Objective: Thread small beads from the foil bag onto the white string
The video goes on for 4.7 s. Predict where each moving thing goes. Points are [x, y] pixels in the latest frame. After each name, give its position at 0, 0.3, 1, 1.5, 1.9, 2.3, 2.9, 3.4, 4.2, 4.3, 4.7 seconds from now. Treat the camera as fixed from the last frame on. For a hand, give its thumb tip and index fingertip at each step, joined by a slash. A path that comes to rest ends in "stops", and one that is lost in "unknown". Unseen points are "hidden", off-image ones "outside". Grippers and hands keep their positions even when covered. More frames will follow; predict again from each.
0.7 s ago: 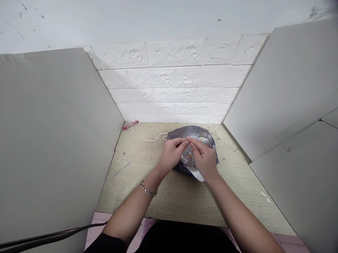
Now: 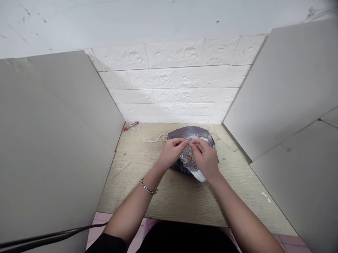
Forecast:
small beads on thin thread: [189, 142] [191, 143] [196, 147] [195, 150] [194, 154] [193, 153] [192, 151] [191, 145] [189, 140] [193, 139] [197, 137]
left hand: [190, 141]/[191, 146] [192, 142]/[193, 149] [195, 153]/[197, 151] [192, 153]/[193, 153] [191, 157]/[190, 157] [191, 157]/[190, 158] [190, 155]/[188, 157] [192, 146]/[193, 151] [187, 142]/[185, 146] [187, 143]/[189, 143] [185, 142]/[188, 141]
right hand: [193, 145]/[191, 146] [193, 144]/[192, 146] [203, 138]/[193, 138] [202, 137]/[190, 138] [196, 141]/[187, 142] [193, 144]/[188, 143] [192, 144]/[187, 144] [195, 143]/[195, 142] [192, 142]/[190, 141] [196, 139]/[193, 139] [200, 137]/[203, 143]

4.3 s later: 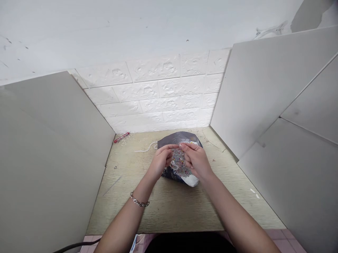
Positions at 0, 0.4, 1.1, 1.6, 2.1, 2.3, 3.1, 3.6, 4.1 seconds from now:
right hand: [181, 146]/[179, 146] [185, 143]/[189, 148] [181, 147]/[183, 150] [179, 148]/[180, 147] [179, 151]/[175, 148] [180, 150]/[176, 149] stops

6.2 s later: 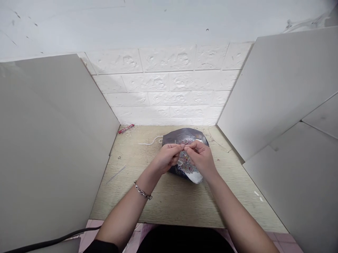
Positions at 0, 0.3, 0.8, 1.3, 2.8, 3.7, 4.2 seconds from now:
small beads on thin thread: [185, 146] [185, 147] [186, 144] [188, 143] [187, 155] [186, 146] [181, 144]
left hand: [185, 145]/[178, 153] [185, 146]/[180, 153] [185, 146]/[187, 147] [185, 147]/[189, 143] [186, 160]/[185, 162] [188, 147]/[186, 151] [182, 142]/[177, 150]
right hand: [186, 148]/[189, 152] [186, 147]/[191, 151] [188, 144]/[189, 146] [195, 142]/[191, 141] [186, 146]/[181, 146] [191, 143]/[189, 144] [184, 147]/[181, 143]

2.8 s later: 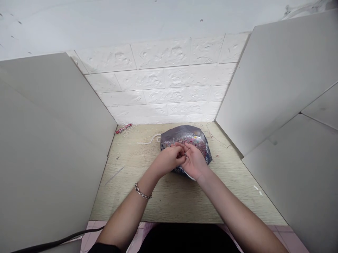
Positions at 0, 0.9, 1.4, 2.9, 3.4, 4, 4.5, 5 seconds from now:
small beads on thin thread: [185, 153] [184, 144] [178, 142] [180, 141] [184, 139] [182, 141] stops
left hand: [184, 158]/[183, 160] [185, 145]/[184, 149] [180, 140]/[175, 148] [181, 141]/[181, 147] [179, 142]/[177, 139] [181, 141]/[180, 144] [179, 142]/[178, 144] [180, 145]/[180, 147]
right hand: [184, 144]/[178, 144] [189, 140]/[187, 142] [181, 145]/[179, 141] [183, 144]/[182, 144] [187, 139]/[188, 141] [184, 141]/[185, 142] stops

